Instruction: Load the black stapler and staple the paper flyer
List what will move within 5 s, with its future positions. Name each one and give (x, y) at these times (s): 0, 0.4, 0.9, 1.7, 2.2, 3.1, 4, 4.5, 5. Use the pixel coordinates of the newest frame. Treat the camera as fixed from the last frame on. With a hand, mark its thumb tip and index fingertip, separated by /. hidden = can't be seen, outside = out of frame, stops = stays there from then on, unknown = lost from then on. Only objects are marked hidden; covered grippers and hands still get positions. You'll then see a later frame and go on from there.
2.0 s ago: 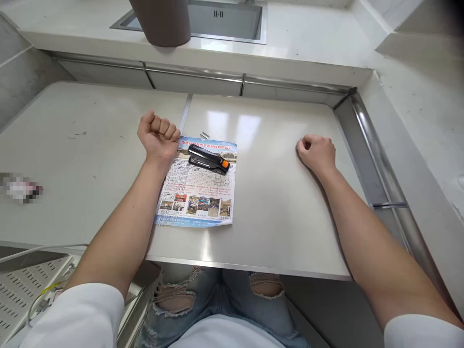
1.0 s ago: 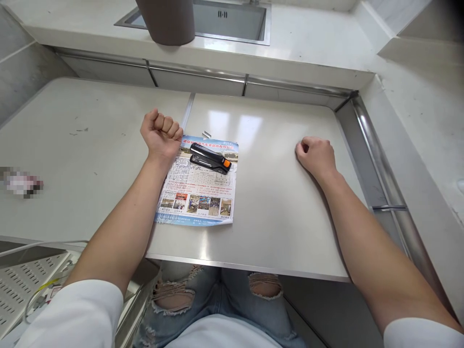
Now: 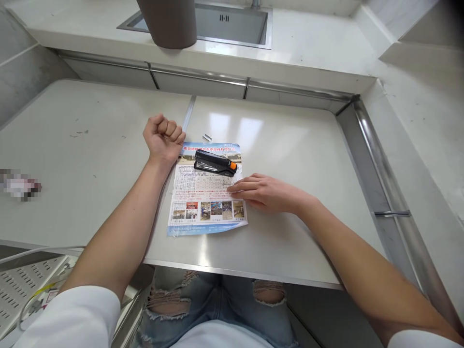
black stapler with orange button: (215, 163) (215, 163) (264, 171) (257, 167) (257, 168) (255, 167) (264, 160) (271, 153) (277, 148)
printed paper flyer: (207, 189) (242, 199) (251, 198) stops
left hand: (161, 109)/(158, 133) (220, 162)/(197, 163) (232, 175)/(234, 163) (236, 175)/(234, 168) (235, 175)/(231, 168) (236, 174)/(231, 169) (234, 152)/(237, 155) (238, 156)/(237, 155) (244, 179)/(248, 181)
right hand: (246, 199)/(230, 202) (279, 196)/(263, 201) (283, 176)/(286, 176) (263, 170)/(262, 164) (279, 160)/(280, 175) (255, 178)/(256, 163) (272, 165)/(262, 158) (279, 158)/(271, 150) (276, 151)/(276, 142)

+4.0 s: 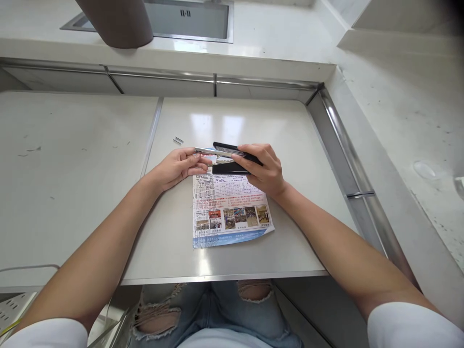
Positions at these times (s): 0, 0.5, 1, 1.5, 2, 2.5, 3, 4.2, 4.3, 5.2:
black stapler with orange button: (236, 159) (239, 151) (245, 145) (240, 152) (236, 159) stops
silver strip of staples: hidden (225, 172) hidden hidden hidden hidden hidden hidden hidden (270, 136)
left hand: (203, 155)/(209, 157) (207, 159)/(209, 156) (219, 181)/(224, 181) (214, 168)/(219, 165) (211, 164)/(213, 162) (211, 164)/(211, 161) (211, 166)/(210, 165) (222, 189)/(219, 179) (220, 186)/(217, 175) (179, 153)/(188, 146)
right hand: (244, 163)/(230, 158) (249, 155)/(238, 149) (246, 148)/(245, 139) (237, 158)/(241, 151) (233, 167)/(237, 160) (232, 169)/(236, 162) (232, 170)/(239, 165) (227, 185)/(218, 186) (229, 182)/(221, 182) (267, 139)/(270, 138)

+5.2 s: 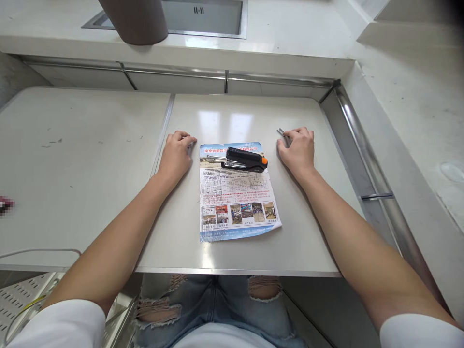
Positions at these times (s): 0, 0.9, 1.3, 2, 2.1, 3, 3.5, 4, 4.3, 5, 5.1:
left hand: (188, 148)/(198, 142) (206, 144)/(206, 148) (219, 156)/(221, 154) (219, 161)/(223, 158) (219, 161)/(224, 158) (218, 161)/(222, 163) (218, 161)/(221, 159) stops
right hand: (277, 136)/(280, 135) (243, 168)/(237, 154) stops

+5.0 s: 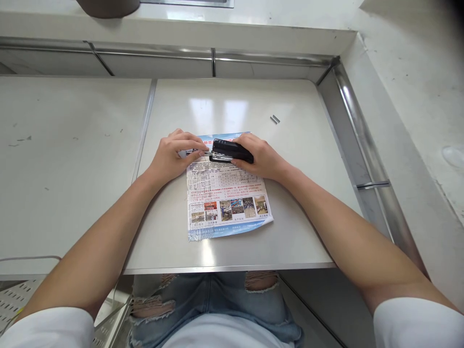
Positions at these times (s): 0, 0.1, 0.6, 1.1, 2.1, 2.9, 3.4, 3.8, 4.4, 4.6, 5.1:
black stapler with orange button: (231, 151) (231, 151) (232, 151) (232, 151) (231, 164) (252, 128) (265, 127) (263, 134) (259, 150) (256, 152) (251, 152)
printed paper flyer: (228, 185) (228, 185) (228, 185) (228, 185) (228, 185) (227, 185) (223, 188) (218, 187) (214, 203) (214, 205) (217, 207)
left hand: (205, 152)/(208, 151) (205, 153)/(208, 152) (205, 154)/(207, 152) (204, 155)/(207, 154) (215, 167)/(207, 161) (203, 150)/(206, 138) (194, 150)/(206, 148) (189, 146)/(203, 144) (201, 154)/(209, 153) stops
right hand: (234, 161)/(228, 148) (234, 161)/(228, 148) (234, 161)/(227, 148) (234, 161)/(228, 149) (230, 173)/(228, 159) (249, 134)/(252, 124) (267, 132)/(268, 123) (266, 142)/(260, 134) (253, 129)/(270, 151) (254, 135)/(267, 155) (254, 139)/(258, 158)

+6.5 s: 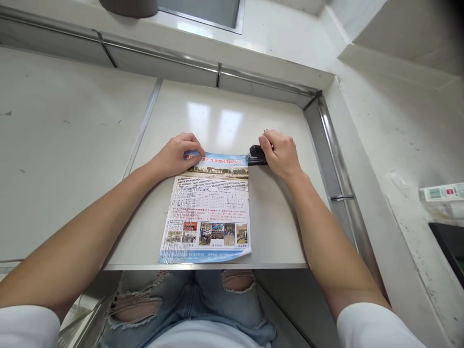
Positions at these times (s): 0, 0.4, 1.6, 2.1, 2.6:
black stapler with orange button: (259, 155) (265, 143) (271, 164) stops
printed paper flyer: (210, 206) (211, 201) (258, 183) stops
left hand: (201, 157)/(205, 158) (199, 153)/(203, 153) (187, 127)/(174, 151) (190, 130)/(177, 154) (191, 131)/(179, 155)
right hand: (259, 136)/(259, 149) (260, 144)/(268, 143) (279, 138)/(281, 147) (282, 132)/(294, 145) (272, 138)/(284, 149)

